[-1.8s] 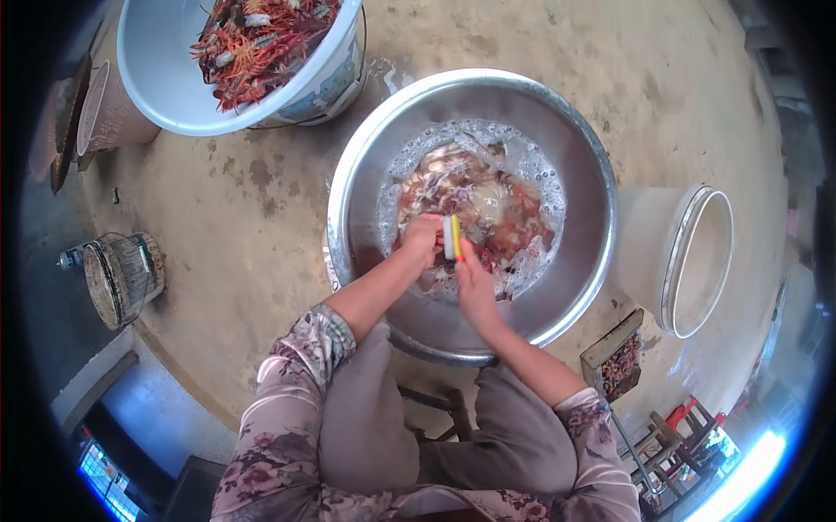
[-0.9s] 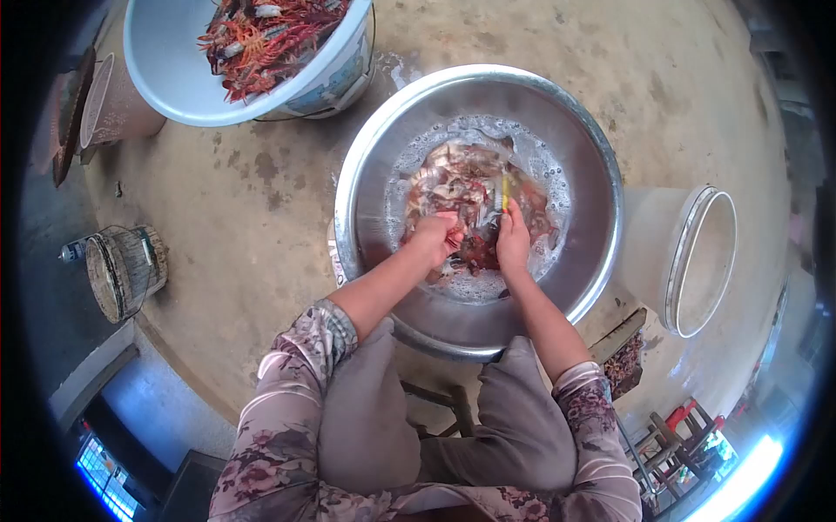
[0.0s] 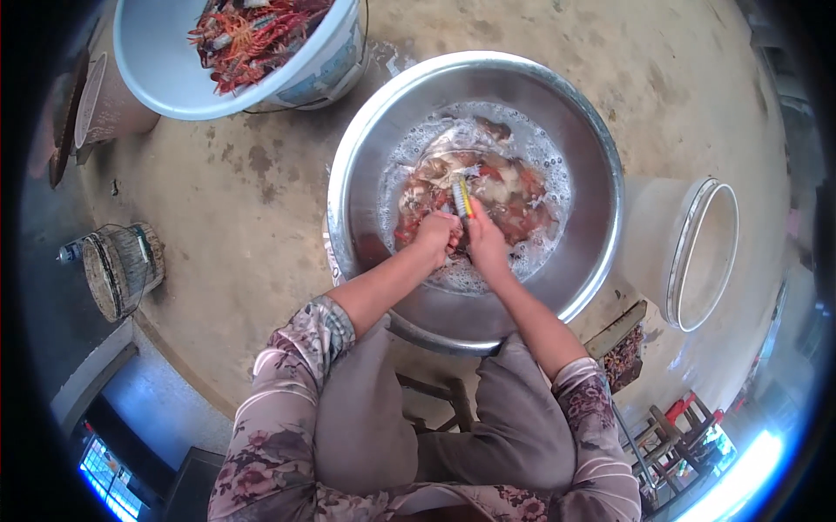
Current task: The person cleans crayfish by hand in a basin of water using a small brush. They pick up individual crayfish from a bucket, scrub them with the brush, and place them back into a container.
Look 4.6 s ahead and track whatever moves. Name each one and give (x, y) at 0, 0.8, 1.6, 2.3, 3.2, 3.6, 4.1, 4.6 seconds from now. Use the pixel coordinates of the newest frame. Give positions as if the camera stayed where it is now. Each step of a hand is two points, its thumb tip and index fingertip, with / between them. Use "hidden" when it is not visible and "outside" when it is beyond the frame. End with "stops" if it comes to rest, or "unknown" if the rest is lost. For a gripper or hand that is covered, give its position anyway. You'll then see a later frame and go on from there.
small yellow and red scrub brush: (462, 200) (494, 177) (489, 192) (495, 189) (451, 230) (455, 194) (459, 203) (490, 192)
dark red crayfish: (456, 239) (477, 234) (475, 236) (481, 234) (440, 244) (449, 228) (455, 232) (473, 229)
left hand: (454, 218)/(455, 219) (469, 225)/(474, 224) (472, 226)/(475, 216) (474, 242)/(480, 224) (445, 222)/(454, 222) (447, 216)/(453, 213) (447, 218)/(456, 216) (463, 230)/(471, 218)
right hand: (472, 224)/(477, 205) (488, 209)/(500, 184) (486, 213)/(495, 193) (491, 217)/(501, 193) (470, 246)/(470, 220) (476, 223)/(475, 197) (475, 232)/(472, 210) (485, 212)/(494, 195)

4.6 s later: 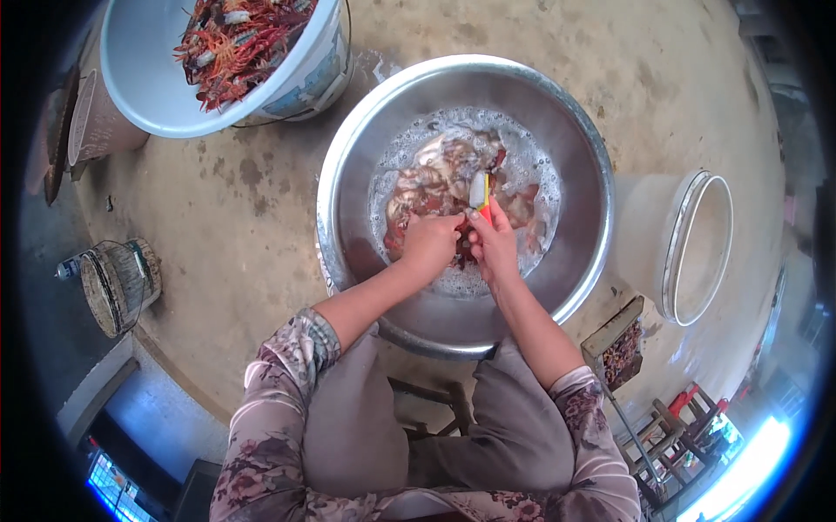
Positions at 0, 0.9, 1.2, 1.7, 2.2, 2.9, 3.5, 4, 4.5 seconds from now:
small yellow and red scrub brush: (481, 194) (464, 203) (491, 197) (438, 224) (453, 203) (444, 209) (432, 226) (463, 208) (471, 150)
dark red crayfish: (465, 232) (458, 247) (444, 243) (429, 243) (452, 237) (440, 242) (422, 241) (459, 245) (267, 36)
left hand: (455, 234)/(462, 221) (446, 217)/(454, 218) (434, 214)/(446, 221) (431, 223)/(444, 214) (445, 234)/(456, 227) (439, 229)/(449, 220) (431, 213)/(437, 219) (463, 238)/(460, 251) (270, 80)/(278, 28)
right hand: (476, 215)/(485, 197) (471, 228)/(480, 205) (496, 225)/(499, 207) (452, 245)/(452, 221) (468, 231)/(468, 211) (466, 237)/(464, 215) (451, 246)/(450, 222) (470, 234)/(470, 215) (499, 162)/(495, 153)

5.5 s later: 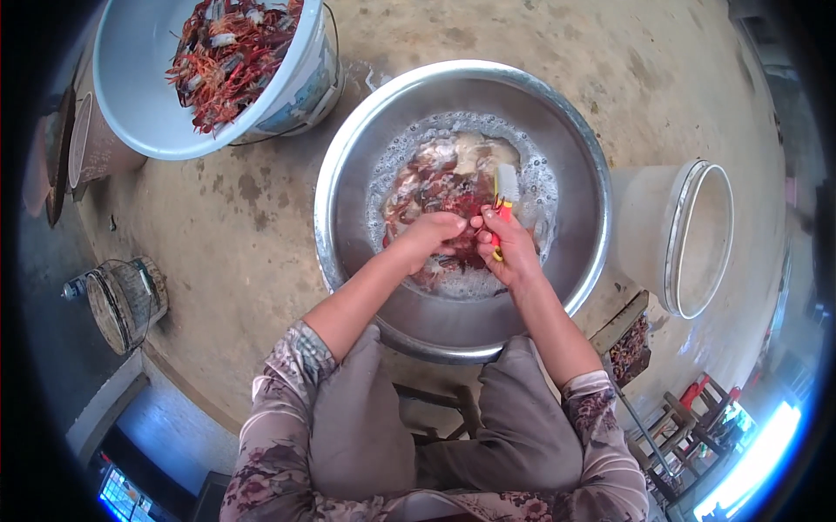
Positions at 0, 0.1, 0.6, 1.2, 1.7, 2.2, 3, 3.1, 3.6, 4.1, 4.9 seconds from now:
small yellow and red scrub brush: (504, 193) (499, 191) (506, 176) (449, 240) (458, 221) (444, 241) (488, 208) (497, 209) (482, 217) (439, 220) (447, 207)
dark red crayfish: (466, 224) (467, 219) (458, 236) (440, 229) (450, 247) (433, 251) (471, 251) (465, 239) (438, 225) (435, 242) (440, 240)
left hand: (460, 217)/(472, 224) (462, 230)/(463, 229) (454, 240)/(467, 229) (447, 240)/(455, 227) (451, 254)/(460, 241) (439, 248)/(448, 236) (458, 252)/(467, 241) (442, 217)/(445, 213) (422, 196)/(453, 204) (427, 216)/(437, 216) (433, 219)/(444, 223)
right hand: (492, 209)/(488, 208) (483, 212)/(481, 212) (497, 202)/(501, 190) (465, 253)/(460, 229) (466, 253)/(465, 228) (466, 256)/(466, 230) (484, 231)/(488, 212) (491, 230)/(492, 217) (484, 240)/(486, 220) (451, 251)/(452, 223) (454, 240)/(458, 214)

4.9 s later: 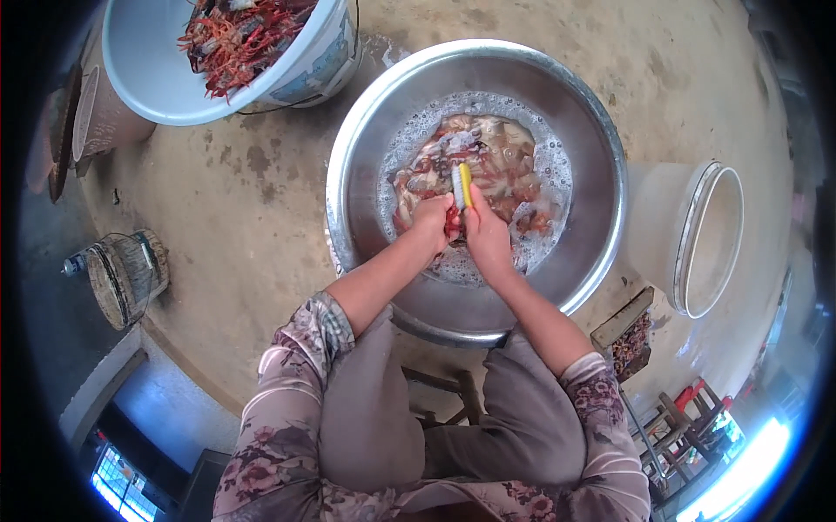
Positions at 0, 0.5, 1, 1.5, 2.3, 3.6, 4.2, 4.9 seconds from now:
small yellow and red scrub brush: (462, 188) (453, 210) (475, 178) (456, 219) (478, 191) (523, 176) (462, 204) (469, 207)
left hand: (446, 199)/(457, 204) (438, 198)/(447, 198) (438, 193)/(453, 197) (438, 202)/(446, 205) (462, 218)/(459, 212) (475, 230)/(479, 226) (458, 232)/(469, 221) (448, 217)/(449, 213)
right hand: (467, 221)/(472, 196) (466, 231)/(469, 207) (485, 204)/(487, 182) (467, 235)/(468, 211) (480, 212)/(488, 193) (520, 197)/(527, 179) (476, 237)/(476, 212) (485, 233)/(485, 210)

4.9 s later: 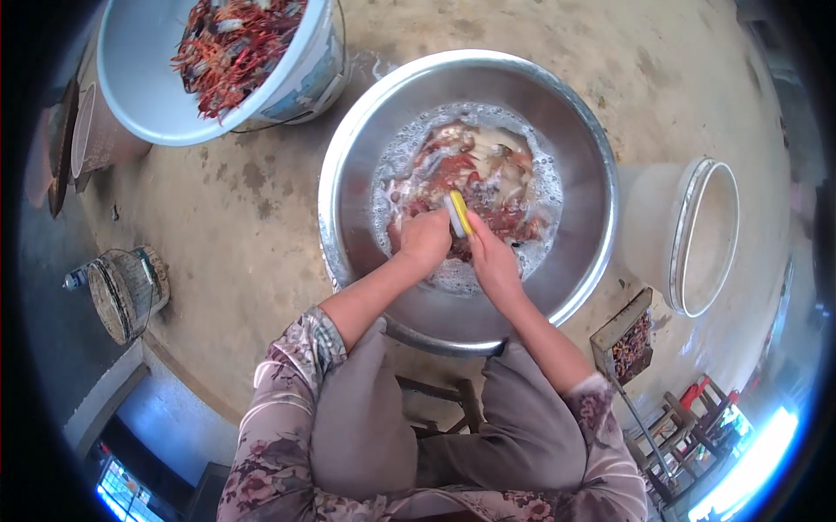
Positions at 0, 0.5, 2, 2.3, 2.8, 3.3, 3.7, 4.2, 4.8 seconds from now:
small yellow and red scrub brush: (458, 215) (501, 197) (455, 192) (486, 195) (478, 192) (471, 193) (484, 193) (508, 181) (451, 200)
dark red crayfish: (451, 239) (444, 208) (448, 232) (454, 217) (459, 226) (455, 223) (485, 228) (455, 232) (447, 231)
left hand: (439, 226)/(441, 222) (436, 217)/(444, 212) (439, 207)/(446, 233) (440, 194)/(455, 213) (445, 200)/(460, 206) (434, 201)/(455, 205) (446, 222)/(437, 218) (460, 220)/(467, 227) (445, 219)/(456, 220)
right hand: (476, 241)/(475, 218) (496, 221)/(497, 202) (467, 221)/(469, 198) (472, 227)/(494, 199) (470, 226)/(486, 198) (462, 232)/(476, 208) (492, 230)/(498, 199) (504, 206)/(507, 186) (465, 233)/(463, 209)

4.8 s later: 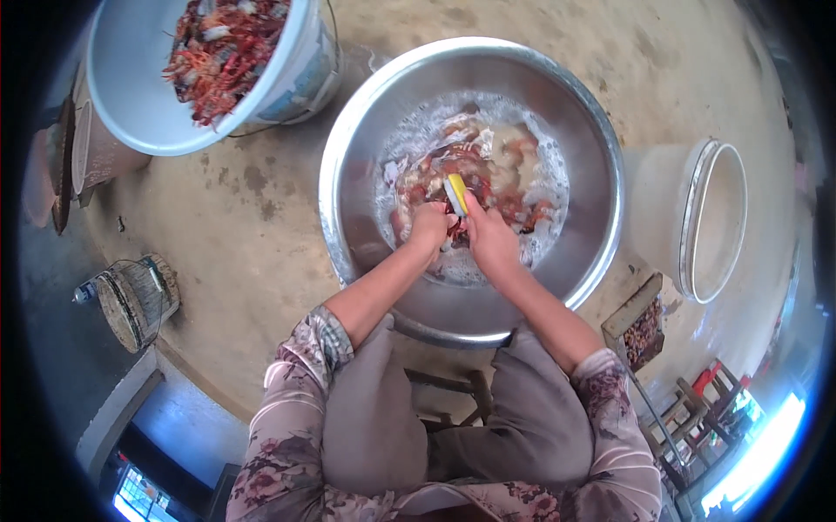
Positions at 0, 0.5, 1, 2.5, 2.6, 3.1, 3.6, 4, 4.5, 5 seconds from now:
small yellow and red scrub brush: (457, 196) (457, 200) (459, 201) (447, 226) (459, 228) (461, 215) (453, 219) (497, 194) (459, 217) (487, 180)
dark red crayfish: (455, 227) (457, 232) (461, 233) (448, 211) (448, 201) (450, 223) (440, 209) (454, 223) (455, 237) (469, 205)
left hand: (452, 215)/(463, 216) (456, 225)/(464, 224) (455, 219)/(466, 216) (448, 205)/(454, 200) (446, 204)/(454, 196) (460, 225)/(465, 197) (446, 225)/(458, 200) (456, 229)/(465, 209) (454, 240)/(467, 222) (461, 225)/(462, 189)
right hand: (472, 229)/(469, 205) (471, 228)/(469, 206) (474, 235)/(472, 208) (469, 246)/(470, 213) (473, 248)/(478, 215) (485, 237)/(482, 211) (474, 235)/(465, 214) (503, 211)/(502, 192) (478, 239)/(472, 216) (486, 186)/(487, 185)

